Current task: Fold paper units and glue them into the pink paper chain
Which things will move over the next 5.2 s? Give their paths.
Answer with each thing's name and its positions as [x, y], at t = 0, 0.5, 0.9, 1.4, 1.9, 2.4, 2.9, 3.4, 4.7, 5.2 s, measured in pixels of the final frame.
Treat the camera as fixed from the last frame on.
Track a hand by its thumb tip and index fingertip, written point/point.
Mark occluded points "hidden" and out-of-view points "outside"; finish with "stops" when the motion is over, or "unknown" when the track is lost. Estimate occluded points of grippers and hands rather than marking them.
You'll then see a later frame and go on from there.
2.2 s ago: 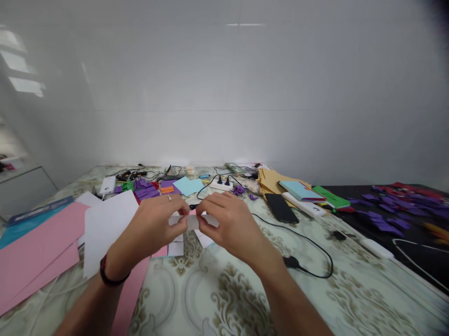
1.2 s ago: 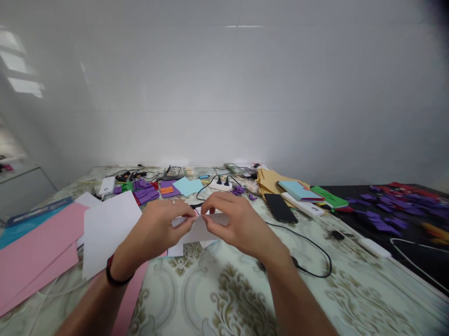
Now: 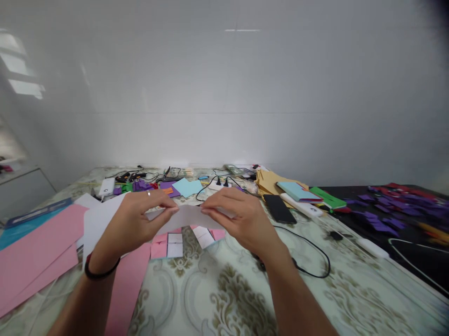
white paper sheet: [188, 217] [188, 219] [211, 210] [195, 186] [166, 199] [175, 220] [169, 239] [180, 248] outside outside
left hand: [175, 206]/[175, 211] [164, 209]/[168, 211] [135, 193]/[138, 195] [164, 188]/[158, 198] [172, 196]/[167, 197] [177, 224]/[175, 217] [168, 235]/[176, 237] [181, 249]/[183, 245] [188, 307]/[193, 278] [188, 306]/[193, 269]
right hand: [205, 206]/[200, 210] [211, 208]/[206, 215] [233, 196]/[234, 202] [220, 185]/[226, 169] [178, 222]/[178, 190] [183, 264]/[186, 192] [194, 275]/[195, 206] [191, 275]/[200, 212] [230, 282]/[239, 294] [234, 276]/[246, 294]

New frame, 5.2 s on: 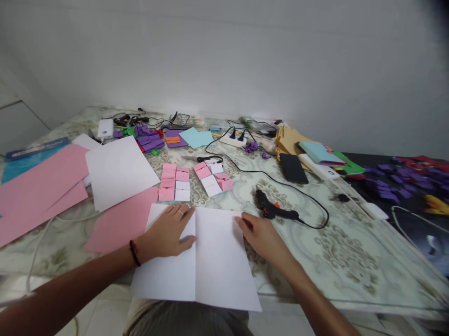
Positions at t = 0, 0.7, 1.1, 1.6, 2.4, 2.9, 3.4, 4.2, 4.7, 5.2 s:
white paper sheet: [199, 256] [199, 255] [198, 256] [195, 256] [196, 257] [195, 256] [177, 265] [191, 271] [190, 261] [189, 250]
left hand: [192, 237]/[198, 211] [192, 236]/[196, 211] [191, 235]/[196, 210] [187, 232]/[197, 212] [188, 232]/[196, 212] [188, 232]/[196, 212] [163, 196]/[181, 188] [192, 241]/[198, 209] [192, 210]/[192, 214] [189, 202]/[189, 210]
right hand: [237, 219]/[245, 232] [238, 223]/[242, 236] [237, 223]/[241, 236] [239, 221]/[251, 237] [241, 237]/[248, 251] [241, 238]/[249, 252] [192, 272]/[181, 242] [201, 229]/[204, 211] [198, 216]/[198, 219] [192, 208]/[193, 208]

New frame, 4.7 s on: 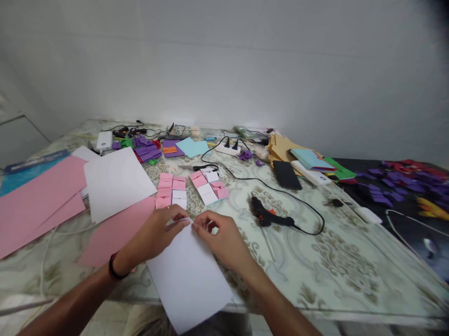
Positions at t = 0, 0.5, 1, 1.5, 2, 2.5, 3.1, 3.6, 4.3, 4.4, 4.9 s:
white paper sheet: [187, 273] [185, 261] [178, 246] [167, 233] [169, 236] [184, 225] [179, 241] [193, 262] stops
left hand: [188, 220]/[188, 224] [185, 212]/[185, 220] [173, 198]/[170, 206] [164, 189]/[162, 195] [169, 197]/[167, 203] [165, 186]/[174, 191] [159, 208]/[168, 179] [188, 245]/[193, 228] [186, 246]/[192, 222] stops
right hand: [194, 225]/[194, 228] [188, 218]/[189, 218] [200, 228]/[201, 229] [228, 252]/[228, 257] [170, 279]/[166, 249] [197, 256]/[203, 265] [207, 232]/[219, 246] [233, 260]/[247, 271] [231, 233]/[244, 245] [231, 233]/[244, 245] [232, 237]/[244, 250]

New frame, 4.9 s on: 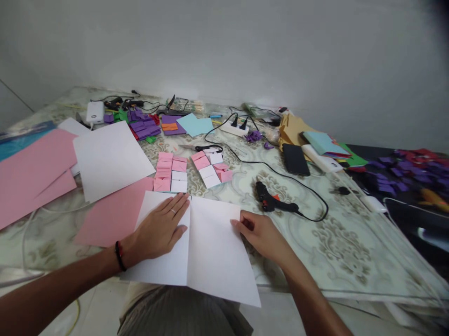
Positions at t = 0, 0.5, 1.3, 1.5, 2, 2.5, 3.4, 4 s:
white paper sheet: [192, 242] [192, 242] [190, 244] [190, 244] [191, 234] [191, 235] [193, 232] [220, 236]
left hand: [183, 225]/[191, 203] [183, 225]/[191, 202] [181, 227]/[191, 205] [181, 227]/[191, 205] [181, 219]/[190, 199] [182, 232]/[191, 207] [182, 247]/[193, 219] [181, 246]/[190, 218]
right hand: [232, 220]/[243, 232] [233, 221]/[246, 235] [234, 235]/[246, 251] [235, 236]/[247, 252] [235, 236]/[247, 253] [236, 236]/[244, 251] [235, 241]/[250, 261] [240, 253]/[256, 275]

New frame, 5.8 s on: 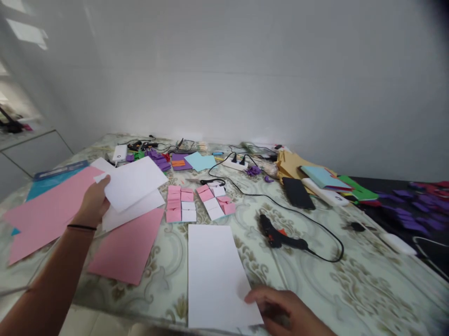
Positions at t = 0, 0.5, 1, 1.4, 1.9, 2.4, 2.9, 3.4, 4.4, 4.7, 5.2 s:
white paper sheet: hidden [212, 270] [192, 255] [200, 251] [203, 261] [207, 239] [216, 248] [218, 253] [219, 250] [221, 252] [221, 256]

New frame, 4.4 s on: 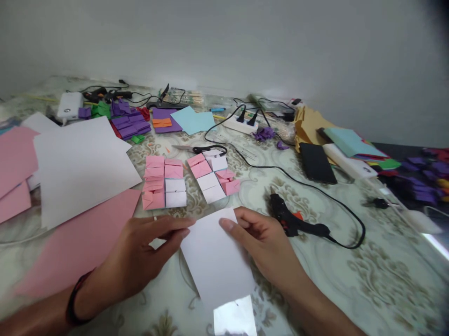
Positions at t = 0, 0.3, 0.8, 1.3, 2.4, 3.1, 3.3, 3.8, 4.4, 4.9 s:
white paper sheet: [217, 261] [220, 266] [219, 272] [215, 267] [204, 234] [206, 224] [203, 220] [195, 208] [197, 226] [203, 277]
left hand: [185, 231]/[195, 225] [185, 231]/[195, 225] [186, 231]/[196, 227] [184, 221]/[192, 219] [180, 210]/[181, 198] [189, 225]/[195, 211] [187, 224]/[194, 216] [182, 214]/[188, 209] [184, 218]/[184, 210] [192, 242]/[190, 251]
right hand: [221, 218]/[221, 231] [225, 214]/[230, 235] [228, 210]/[232, 231] [221, 213]/[230, 233] [214, 216]/[221, 235] [219, 212]/[224, 228] [219, 212]/[223, 229] [213, 214]/[219, 229] [218, 216]/[220, 230] [205, 244]/[204, 251]

